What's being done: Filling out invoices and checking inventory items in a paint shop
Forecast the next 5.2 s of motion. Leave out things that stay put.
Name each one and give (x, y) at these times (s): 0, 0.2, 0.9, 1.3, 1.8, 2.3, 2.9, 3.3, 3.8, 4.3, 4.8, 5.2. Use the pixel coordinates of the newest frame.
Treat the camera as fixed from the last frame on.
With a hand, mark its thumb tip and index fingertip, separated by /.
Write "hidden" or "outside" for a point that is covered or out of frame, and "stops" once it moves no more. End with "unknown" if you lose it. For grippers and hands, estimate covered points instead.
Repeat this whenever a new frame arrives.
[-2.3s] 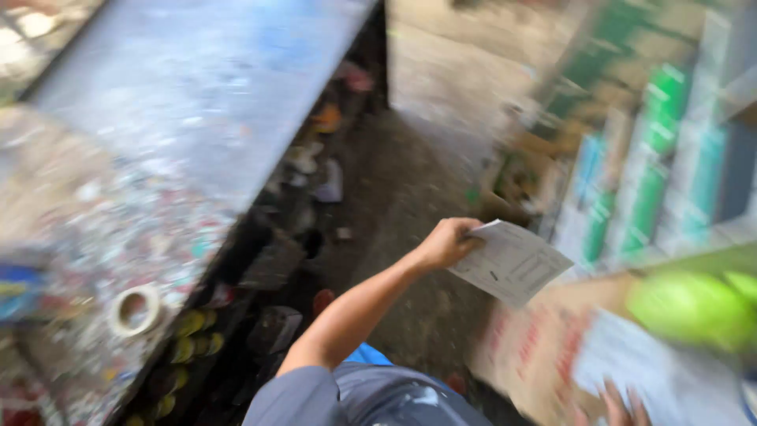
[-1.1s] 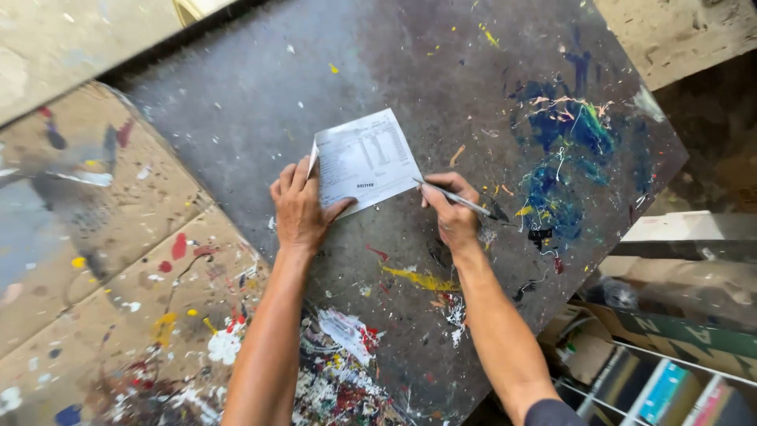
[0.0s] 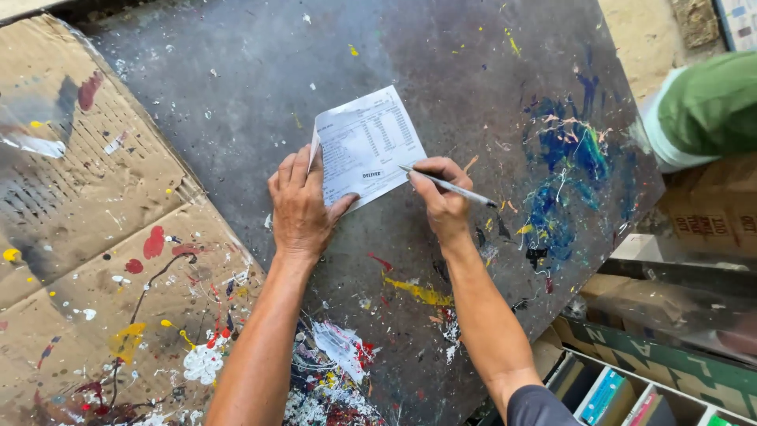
ballpoint pen with black end: (448, 186) (439, 188) (432, 190) (433, 188) (433, 191) (436, 188) (436, 187) (446, 183) (441, 185) (443, 185) (445, 182) (459, 182)
right hand: (413, 172)/(418, 169) (399, 176)/(404, 174) (399, 178)/(401, 179) (400, 177)/(401, 177) (402, 177)/(403, 179) (404, 175)/(406, 178) (403, 176)/(406, 177) (412, 172)/(414, 174) (407, 172)/(409, 173) (410, 171)/(411, 173) (411, 170)/(412, 172) (422, 168)/(425, 170)

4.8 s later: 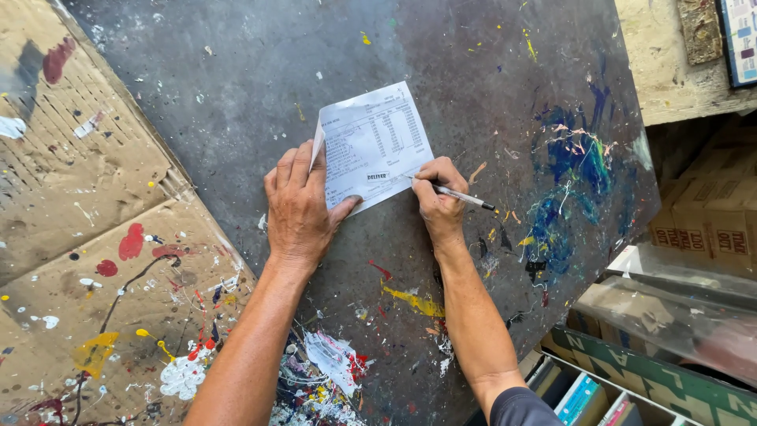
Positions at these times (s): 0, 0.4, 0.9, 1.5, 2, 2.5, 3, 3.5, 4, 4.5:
ballpoint pen with black end: (453, 193) (468, 194) (459, 193) (461, 193) (463, 191) (461, 191) (469, 189) (465, 189) (440, 204) (435, 203)
right hand: (418, 177)/(419, 180) (430, 175)/(433, 178) (423, 178)/(424, 179) (428, 176)/(429, 178) (430, 175)/(431, 176) (429, 176)/(430, 178) (434, 175)/(436, 177) (433, 174)/(434, 175) (407, 184)/(410, 186) (405, 185)/(404, 189)

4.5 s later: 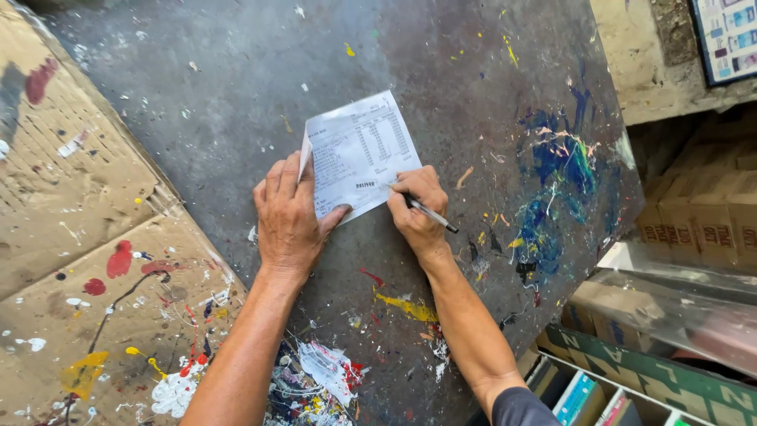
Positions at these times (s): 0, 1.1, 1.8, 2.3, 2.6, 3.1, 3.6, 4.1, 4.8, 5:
white invoice with long item list: (361, 154) (376, 180) outside outside outside outside outside outside hidden hidden
white invoice with short item list: hidden hidden outside outside outside outside outside outside (452, 382) (413, 281)
ballpoint pen with black end: (423, 208) (501, 310) outside outside outside outside outside outside (507, 385) (468, 288)
left hand: (345, 209)/(309, 159) (314, 195)/(314, 173) unknown
right hand: (394, 191)/(393, 195) (482, 304)/(486, 291) outside outside outside outside outside outside (483, 370)/(500, 357) (449, 276)/(464, 262)

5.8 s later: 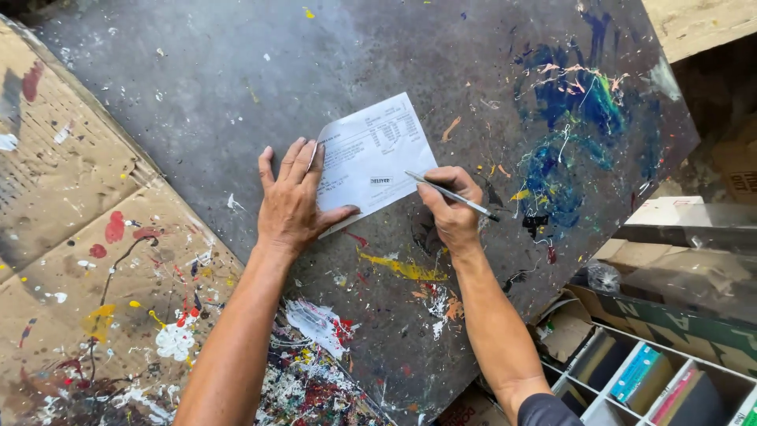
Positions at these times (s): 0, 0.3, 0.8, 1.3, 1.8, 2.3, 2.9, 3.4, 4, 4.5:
ballpoint pen with black end: (453, 195) (443, 202) (437, 203) (437, 200) (440, 199) (442, 200) (460, 201) (444, 200) (447, 197) (449, 196)
right hand: (420, 182)/(427, 174) (407, 189)/(414, 191) (406, 189)/(411, 192) (409, 188)/(411, 189) (410, 188)/(413, 190) (412, 187)/(416, 190) (427, 182)/(432, 186) (416, 184)/(420, 188) stops

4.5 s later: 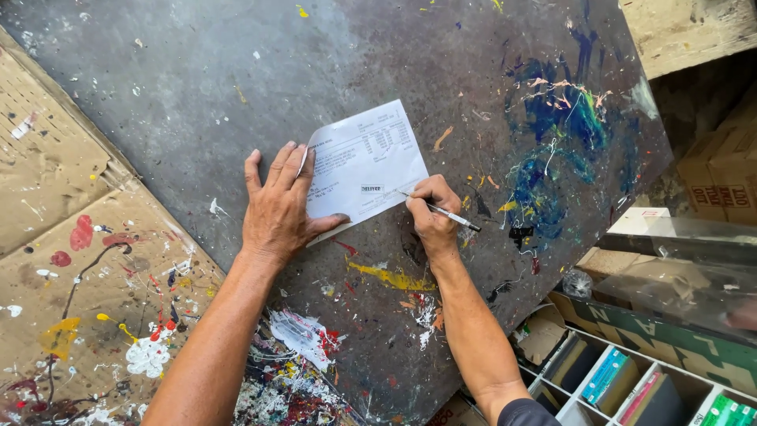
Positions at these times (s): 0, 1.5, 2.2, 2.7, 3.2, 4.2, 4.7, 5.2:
white invoice with short item list: (367, 166) (367, 164) (367, 165) (368, 166) (365, 165) (368, 165) (367, 177) outside
ballpoint pen with black end: (440, 211) (451, 207) (454, 208) (443, 224) (424, 226) (433, 226) outside outside
left hand: (343, 217)/(313, 154) (343, 218)/(314, 154) (343, 218)/(314, 153) (343, 220)/(314, 154) (341, 219)/(312, 154) (345, 220)/(317, 153) (384, 156)/(412, 145) outside
right hand: (411, 196)/(416, 199) (425, 193)/(428, 197) (427, 191)/(431, 197) (412, 203)/(416, 207) (398, 204)/(398, 208) (394, 205)/(396, 207) outside outside

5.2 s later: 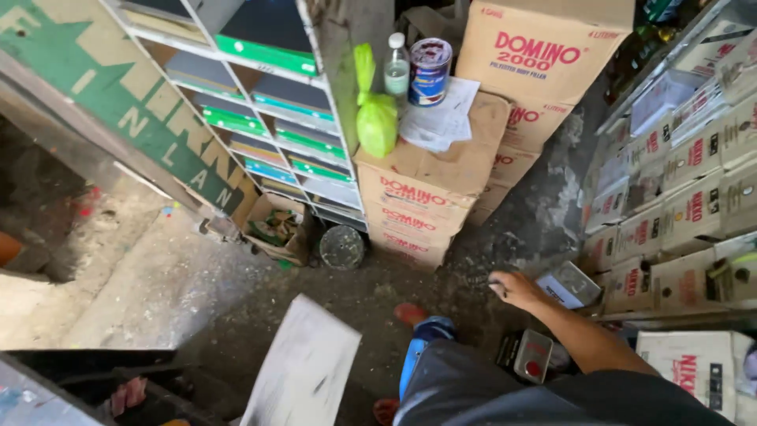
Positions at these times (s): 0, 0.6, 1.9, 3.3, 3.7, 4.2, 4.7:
white invoice with short item list: (304, 364) (437, 144) (434, 132) (454, 221) (456, 179) (447, 141) (447, 141)
ballpoint pen with black end: (498, 285) hidden (434, 61) (453, 137) (461, 102) outside outside
small blue paint can: (428, 72) (427, 74) (421, 82) stops
left hand: (289, 388)/(284, 364) (428, 153)/(419, 139) (425, 131)/(393, 147) (449, 234)/(436, 239) (446, 190)/(437, 191) outside outside
right hand: (494, 286)/(488, 277) (428, 75)/(422, 35) (427, 80)/(412, 51) (453, 127)/(442, 134) (447, 101)/(435, 104) outside outside

